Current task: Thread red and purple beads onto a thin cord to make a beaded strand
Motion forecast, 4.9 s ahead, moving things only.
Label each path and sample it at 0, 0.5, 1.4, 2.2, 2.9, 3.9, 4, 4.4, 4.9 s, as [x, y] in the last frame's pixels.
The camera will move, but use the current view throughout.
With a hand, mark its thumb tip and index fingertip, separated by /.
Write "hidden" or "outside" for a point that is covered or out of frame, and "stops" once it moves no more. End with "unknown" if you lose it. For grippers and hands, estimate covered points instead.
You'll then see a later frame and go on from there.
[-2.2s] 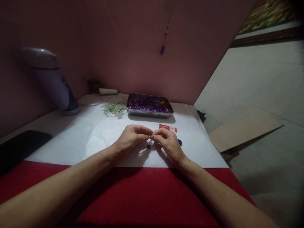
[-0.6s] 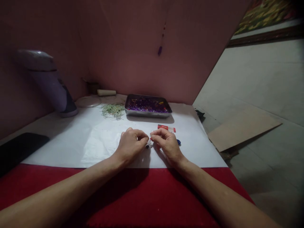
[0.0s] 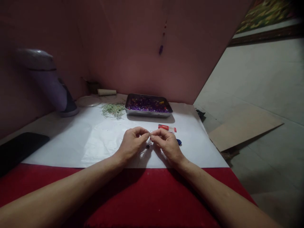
left hand: [150, 135]/[150, 138] [147, 136]/[149, 140] [149, 135]/[149, 139] [152, 136]/[149, 137] [150, 134]/[147, 135] [148, 133]/[144, 131] [147, 133]/[143, 130] [149, 134]/[145, 131] [151, 137]/[147, 130]

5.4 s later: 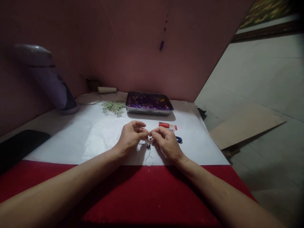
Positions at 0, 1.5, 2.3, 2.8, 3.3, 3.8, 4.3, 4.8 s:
left hand: [150, 134]/[145, 126] [149, 134]/[145, 126] [146, 136]/[149, 130] [150, 133]/[151, 130] [148, 130]/[148, 133] [149, 130]/[150, 133] [149, 130]/[147, 134] [148, 132]/[146, 132]

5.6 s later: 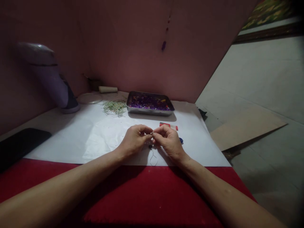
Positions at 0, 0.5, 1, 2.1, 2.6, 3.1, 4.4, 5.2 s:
right hand: [153, 133]/[156, 134] [154, 133]/[156, 133] [151, 135]/[150, 137] [152, 134]/[151, 138] stops

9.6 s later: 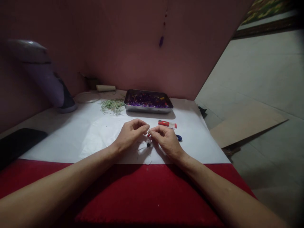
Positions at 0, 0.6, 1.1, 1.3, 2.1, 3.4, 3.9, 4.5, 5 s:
left hand: [149, 129]/[148, 130] [148, 133]/[150, 133] [151, 132]/[150, 134] [152, 132]/[150, 136] [151, 134]/[149, 138] [153, 134]/[152, 134] [147, 132]/[148, 136] [148, 131]/[148, 133] [145, 131]/[148, 128]
right hand: [151, 132]/[151, 136] [151, 131]/[152, 134] [151, 131]/[152, 135] [152, 129]/[153, 131] [152, 129]/[154, 132] [151, 130]/[154, 129] [153, 129]/[153, 127] [150, 133]/[150, 135] [150, 131]/[152, 135]

